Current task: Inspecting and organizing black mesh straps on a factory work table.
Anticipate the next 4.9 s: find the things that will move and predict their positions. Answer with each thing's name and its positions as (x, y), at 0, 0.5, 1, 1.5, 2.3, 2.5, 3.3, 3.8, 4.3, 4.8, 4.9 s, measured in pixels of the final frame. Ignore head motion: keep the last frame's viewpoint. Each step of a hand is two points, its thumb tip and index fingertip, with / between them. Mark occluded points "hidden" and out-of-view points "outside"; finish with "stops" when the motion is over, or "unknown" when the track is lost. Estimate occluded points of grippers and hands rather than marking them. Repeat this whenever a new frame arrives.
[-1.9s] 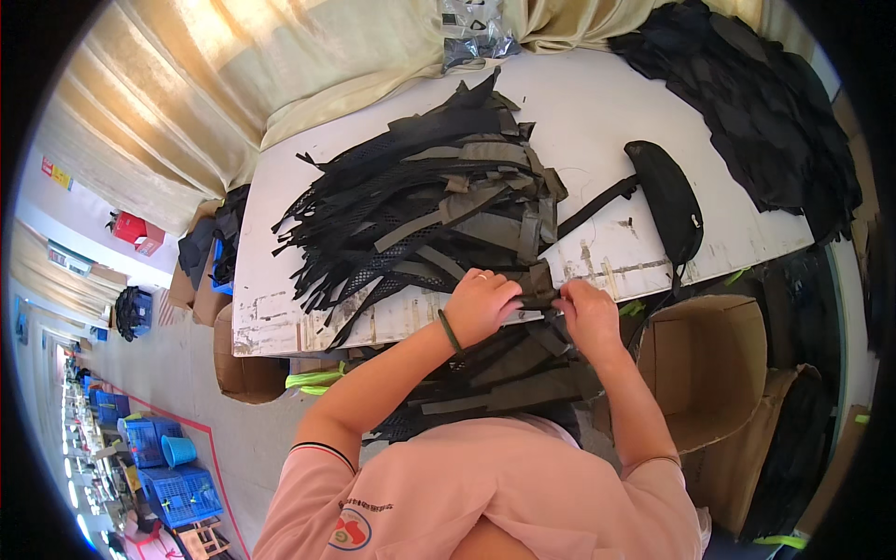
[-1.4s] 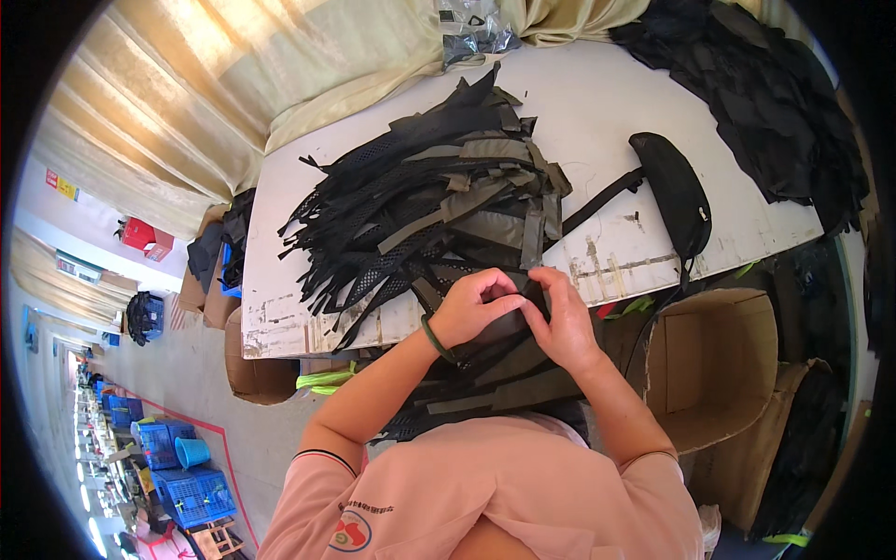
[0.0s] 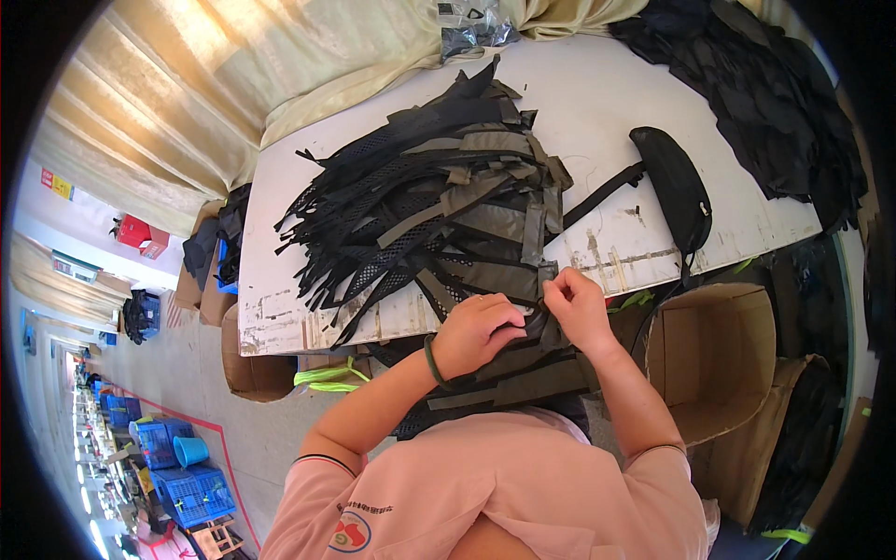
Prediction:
black mesh strap with olive panel: (469, 325) (478, 336) (476, 338) (522, 350) hidden hidden hidden hidden hidden hidden hidden
black mesh strap with olive panel: (469, 273) (469, 273) (469, 273) (469, 273) (457, 314) (470, 331) (466, 330) (471, 341) (472, 362) (491, 371) (498, 362)
left hand: (521, 334)/(518, 324) (508, 319)/(516, 308) (521, 317)/(519, 303) (430, 390)/(427, 366) (508, 301)/(503, 289) (524, 295)/(514, 288) (520, 335)/(514, 325) (499, 307)/(507, 297) (505, 345)/(491, 343) (446, 403)/(433, 396) (450, 396)/(438, 387)
right hand: (548, 285)/(558, 293) (536, 338)/(529, 334) (551, 294)/(554, 289) (633, 324)/(641, 325) (540, 293)/(552, 276) (535, 302)/(541, 276) (523, 309)/(522, 321) (540, 325)/(530, 324) (534, 337)/(542, 334) (552, 256)/(565, 256) (533, 187)/(540, 198)

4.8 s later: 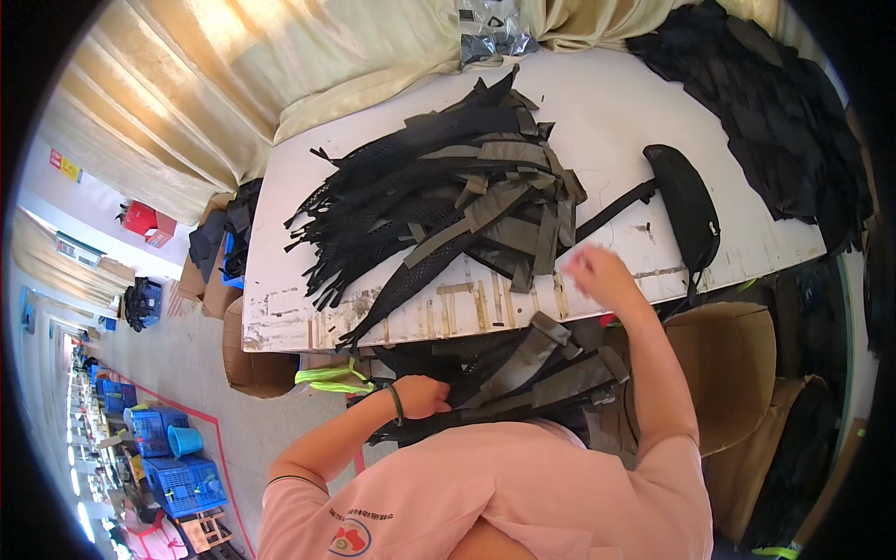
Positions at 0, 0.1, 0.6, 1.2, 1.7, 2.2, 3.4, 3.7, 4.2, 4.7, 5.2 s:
black mesh strap with olive panel: (466, 224) (470, 223) (465, 274) (488, 346) (482, 358) (486, 357) (499, 386) (494, 376) hidden hidden hidden
black mesh strap with olive panel: hidden hidden (479, 224) (479, 224) (479, 224) (479, 224) (479, 224) (459, 256) (467, 341) stops
left hand: (450, 410)/(438, 403) (455, 404)/(443, 394) (489, 305)/(482, 280) (525, 328)/(511, 320) (532, 361)/(522, 351) (508, 334)/(518, 321) (508, 396)/(509, 366) (491, 339)/(489, 303) (537, 320)/(525, 311) (526, 339)/(519, 328) (523, 343)/(523, 335)
right hand: (565, 270)/(577, 270) (550, 201)/(556, 212) (538, 329)/(538, 330) (547, 326)/(547, 301) (540, 307)/(547, 308) (543, 337)/(530, 341) (560, 279)/(573, 281) (525, 314)/(537, 311) (530, 333)/(547, 303) (540, 314)/(551, 312) (549, 308)/(540, 327)

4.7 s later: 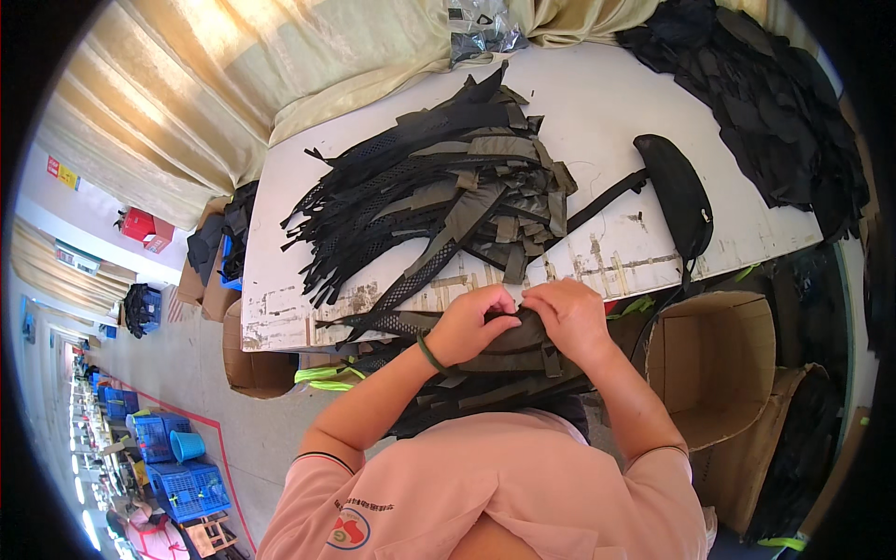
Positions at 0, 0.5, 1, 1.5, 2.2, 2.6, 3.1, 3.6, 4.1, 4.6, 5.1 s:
black mesh strap with olive panel: (462, 332) (461, 333) (469, 345) (469, 350) (492, 372) (480, 373) hidden hidden hidden hidden hidden
black mesh strap with olive panel: (452, 231) (452, 231) (452, 231) (452, 231) (452, 231) (451, 238) (471, 318) (467, 344) (466, 358) (460, 346) (466, 357)
left hand: (519, 327)/(511, 316) (515, 331)/(515, 323) (492, 307)/(506, 303) (510, 322)/(513, 310) (466, 394)/(447, 374) (459, 266)/(438, 254) (474, 345)/(478, 319) (513, 316)/(499, 312) (511, 348)/(500, 341) (496, 322)/(506, 313) (514, 330)/(516, 318)
right hand: (531, 301)/(542, 300) (540, 296)/(532, 315) (536, 325)/(524, 320) (547, 303)/(552, 294) (561, 383)/(573, 368) (558, 321)/(576, 309) (539, 282)/(550, 257) (526, 310)/(527, 288) (531, 306)/(539, 309) (525, 340)/(515, 339) (542, 322)/(547, 312)

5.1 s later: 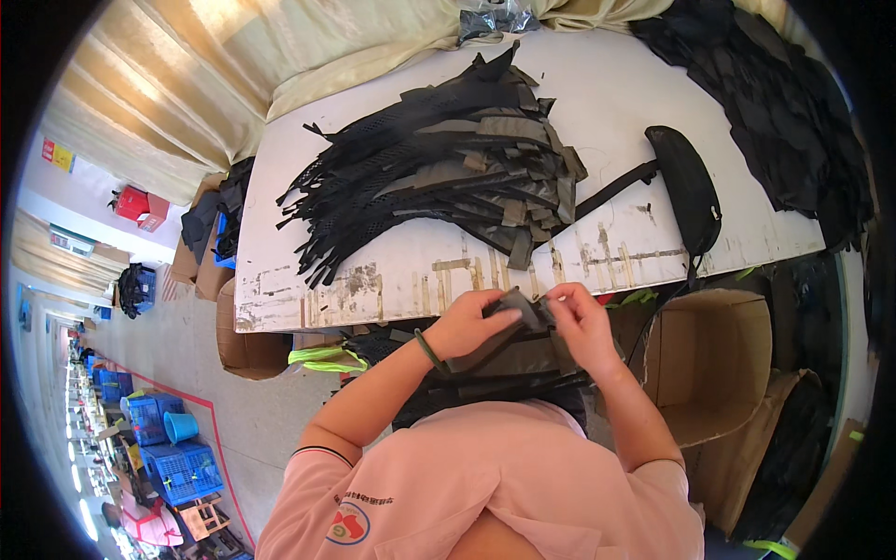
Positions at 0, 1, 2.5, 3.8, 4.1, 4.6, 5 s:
black mesh strap with olive panel: (476, 350) (505, 367) hidden hidden hidden hidden hidden
black mesh strap with olive panel: hidden hidden (462, 268) (472, 320) (478, 325) (469, 331) (474, 341)
left hand: (520, 318)/(521, 305) (506, 396)/(524, 360) (514, 272)/(513, 241) (527, 310)/(514, 300) (518, 304)/(519, 296) (503, 290)/(510, 283) (514, 300)/(506, 310)
right hand: (548, 312)/(553, 301) (589, 339)/(594, 320) (553, 249)/(549, 241) (539, 271)/(544, 278) (539, 289)/(531, 293) (532, 308)/(530, 306) (532, 316)/(534, 300)

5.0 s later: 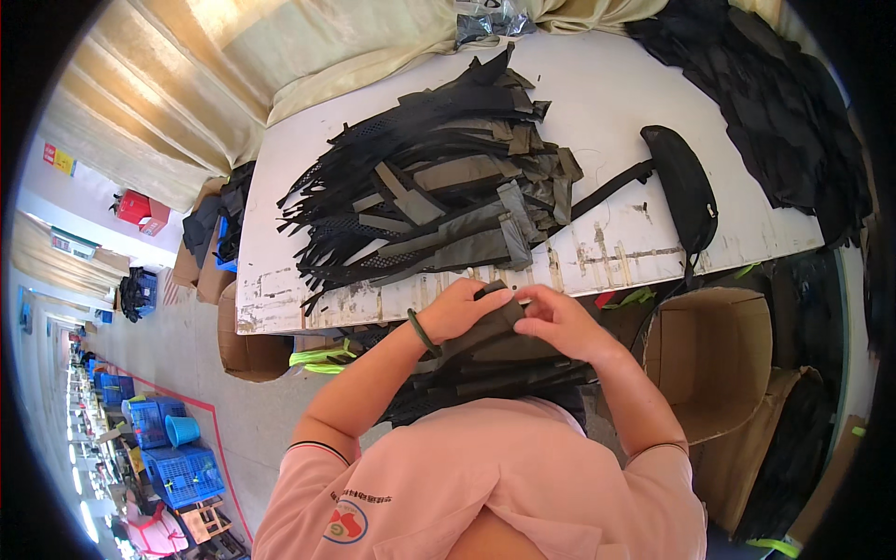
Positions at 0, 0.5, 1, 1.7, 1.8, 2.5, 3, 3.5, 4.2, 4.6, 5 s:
black mesh strap with olive panel: (469, 340) (497, 374) (478, 373) (478, 373) (478, 373) (478, 373) (478, 373) (478, 373) hidden hidden hidden
black mesh strap with olive panel: (451, 255) (453, 252) (450, 306) (450, 331) (450, 329) (456, 339) (458, 339) (467, 333) (471, 385) (477, 381) hidden
black mesh strap with olive panel: (448, 232) (448, 232) (448, 232) (448, 232) (448, 232) (448, 232) (448, 232) (448, 232) (448, 232) (446, 267) (452, 329)
left hand: (509, 299)/(502, 309) (507, 373)/(498, 355) (501, 288)/(498, 275) (509, 324)/(498, 316) (510, 320)/(500, 311) (496, 299)/(506, 291) (500, 296)/(496, 305) (505, 335)/(502, 319) (446, 405)/(435, 390) (463, 396)/(450, 380) (512, 298)/(503, 296)
right hand: (527, 315)/(528, 299) (522, 261)/(536, 252) (521, 298)/(533, 280) (527, 279)/(534, 284) (527, 287)/(531, 291) (524, 309)/(523, 300) (538, 289)/(537, 284) (531, 291)/(532, 297) (573, 317)/(582, 309) (517, 230)/(529, 221) (512, 313)/(531, 284)

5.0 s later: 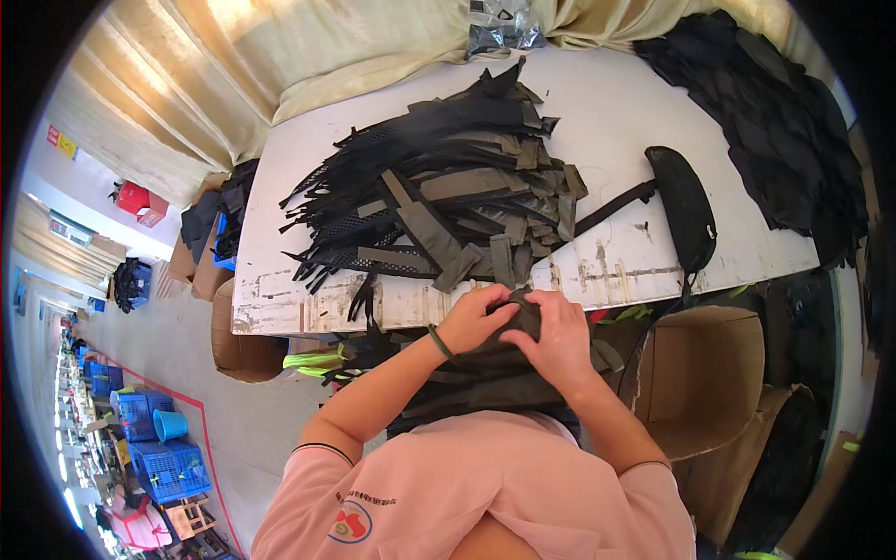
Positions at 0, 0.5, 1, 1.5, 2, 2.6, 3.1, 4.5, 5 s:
black mesh strap with olive panel: (469, 343) (473, 349) (474, 351) (474, 350) (474, 352) (477, 357) (480, 391) stops
black mesh strap with olive panel: (419, 218) (419, 218) (419, 218) (419, 218) (419, 218) (419, 218) (419, 218) (458, 292) (459, 325)
left hand: (517, 311)/(507, 309) (517, 342)/(501, 335) (512, 339)/(514, 331) (499, 315)/(509, 306) (507, 313)/(504, 321) (509, 320)/(502, 335) (411, 417)/(395, 396) (507, 313)/(493, 297) (510, 342)/(504, 334)
right hand: (516, 326)/(536, 299) (531, 319)/(537, 316) (537, 315)/(530, 320) (527, 332)/(529, 326) (528, 322)/(536, 319) (533, 303)/(538, 297) (561, 366)/(569, 366) (528, 306)/(532, 286) (546, 299)/(553, 300)

